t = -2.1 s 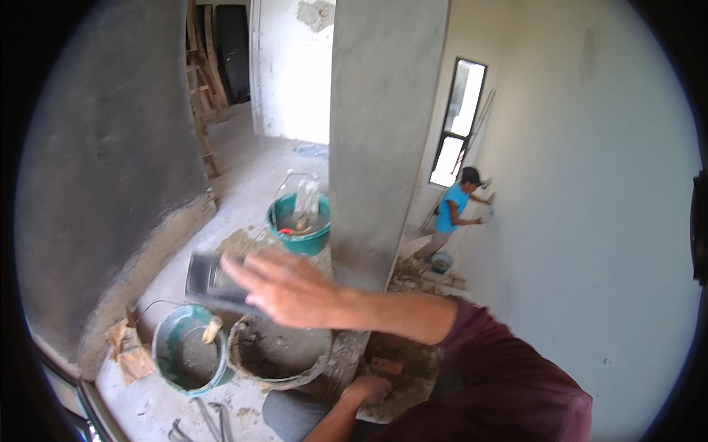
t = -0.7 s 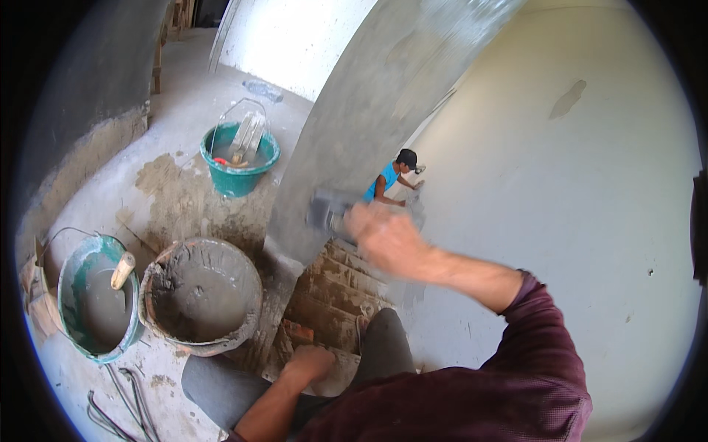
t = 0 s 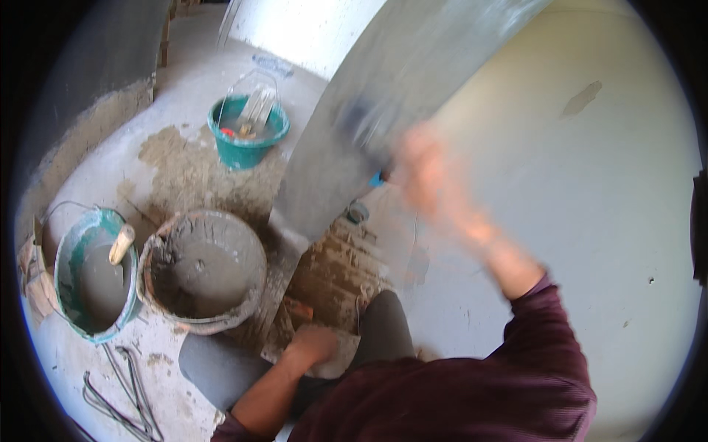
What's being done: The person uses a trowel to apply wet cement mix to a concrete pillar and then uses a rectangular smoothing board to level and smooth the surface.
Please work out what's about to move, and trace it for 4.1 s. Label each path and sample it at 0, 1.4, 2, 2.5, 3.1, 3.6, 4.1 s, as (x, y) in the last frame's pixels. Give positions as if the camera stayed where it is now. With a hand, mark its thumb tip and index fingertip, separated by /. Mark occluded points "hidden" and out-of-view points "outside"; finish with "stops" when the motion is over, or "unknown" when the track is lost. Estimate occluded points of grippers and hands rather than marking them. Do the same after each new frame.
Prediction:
dark rectangular plastering float: (376, 138) (447, 158) (396, 169) (369, 210) (368, 248) (203, 282) (192, 284)
left hand: (322, 350)/(326, 348) (313, 356)/(316, 355) (300, 362)/(301, 364) (296, 363)/(300, 364) (299, 366)/(303, 366) (317, 346)/(317, 345) (325, 338)/(328, 329)
right hand: (410, 166)/(411, 156) (454, 158)/(464, 138) (405, 165)/(419, 146) (375, 206)/(389, 188) (373, 256)/(381, 228) (202, 257)/(195, 267) (196, 262)/(186, 268)

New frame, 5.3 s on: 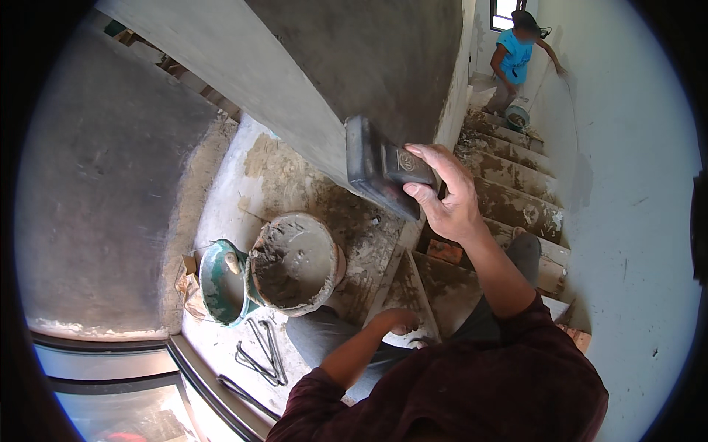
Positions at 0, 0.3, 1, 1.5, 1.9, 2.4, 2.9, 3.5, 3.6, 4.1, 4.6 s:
dark rectangular plastering float: (387, 168) (385, 164) (389, 171) (374, 162) (372, 163) (342, 82) (379, 74) (365, 137) (296, 52) (366, 188) (409, 235)
left hand: (407, 331)/(414, 330) (410, 328)/(416, 328) (409, 326)/(415, 327) (411, 325)/(416, 325) (411, 323)/(418, 323) (418, 317)/(421, 317) (416, 317)/(420, 318) (425, 326)/(430, 324) stops
right hand: (408, 184)/(413, 149) (407, 181)/(409, 147) (409, 190)/(419, 158) (395, 181)/(407, 143) (392, 178)/(401, 139) (348, 66)/(352, 1) (384, 50)/outside (431, 176)/(361, 123) (373, 85)/(252, 33) (409, 213)/(371, 187) (429, 247)/(422, 217)

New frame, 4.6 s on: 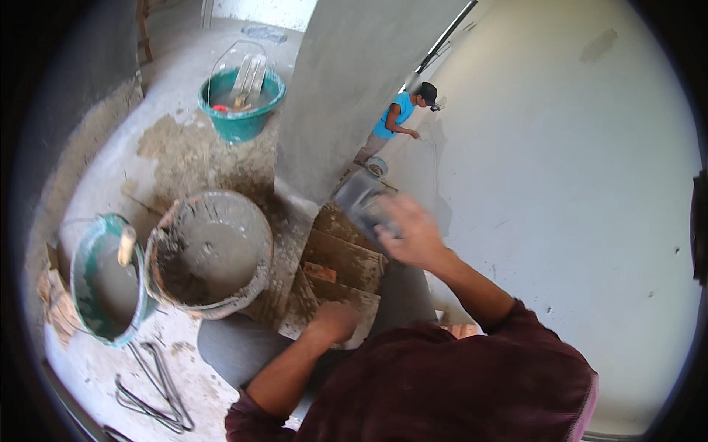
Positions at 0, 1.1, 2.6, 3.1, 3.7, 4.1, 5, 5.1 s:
dark rectangular plastering float: (371, 210) (401, 86) (84, 265) (411, 112) (384, 70) (354, 161) (353, 160) (350, 190)
left hand: (345, 324)/(345, 324) (320, 332)/(326, 332) (320, 313)/(327, 294) (311, 344)/(318, 343) (274, 357)/(258, 340) (274, 357)/(257, 340) (272, 357)/(256, 338) (273, 352)/(257, 334)
right hand: (388, 221)/(389, 193) (464, 38)/(473, 18) (96, 263)/(68, 232) (411, 130)/(436, 103) (390, 94)/(410, 67) (355, 173)/(366, 150) (357, 169)/(371, 142) (354, 191)/(363, 170)

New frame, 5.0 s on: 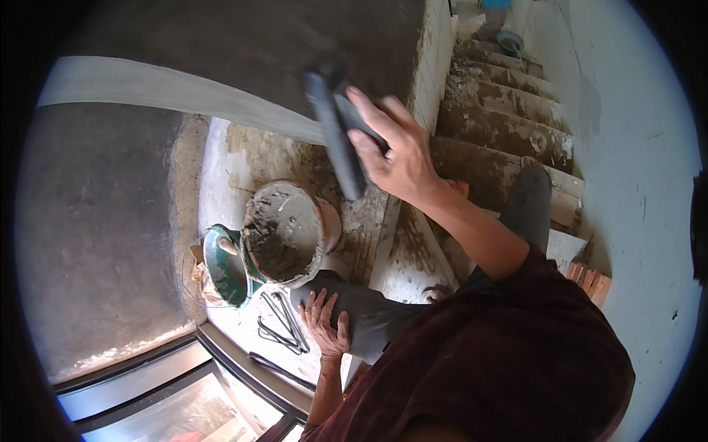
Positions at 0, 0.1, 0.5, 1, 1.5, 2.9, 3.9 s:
dark rectangular plastering float: (341, 130) (389, 141) (322, 95) (367, 112) hidden hidden hidden
left hand: (345, 312)/(335, 296) (346, 309)/(336, 292) (347, 309)/(336, 293) (349, 307)/(339, 291) (350, 309)/(336, 294) (425, 265)/(432, 258) (429, 258)/(433, 253)
right hand: (360, 131)/(355, 91) (398, 138)/(399, 107) (348, 108)/(329, 75) (385, 124)/(370, 101) unknown

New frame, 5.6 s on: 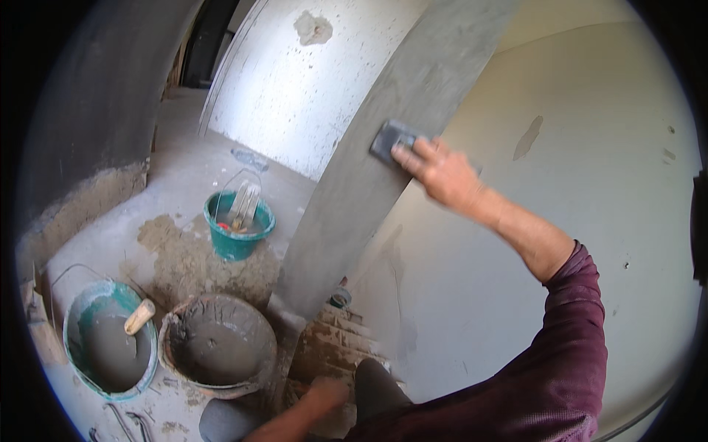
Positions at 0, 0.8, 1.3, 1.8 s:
dark rectangular plastering float: (412, 152) (383, 144) (406, 111) (408, 104)
left hand: (338, 401)/(336, 400) (336, 416)/(333, 413) (328, 410)/(328, 408) (394, 155)/(371, 145)
right hand: (436, 133)/(413, 119) (400, 136)/(382, 116) (421, 111)/(402, 91) (404, 140)/(422, 83)

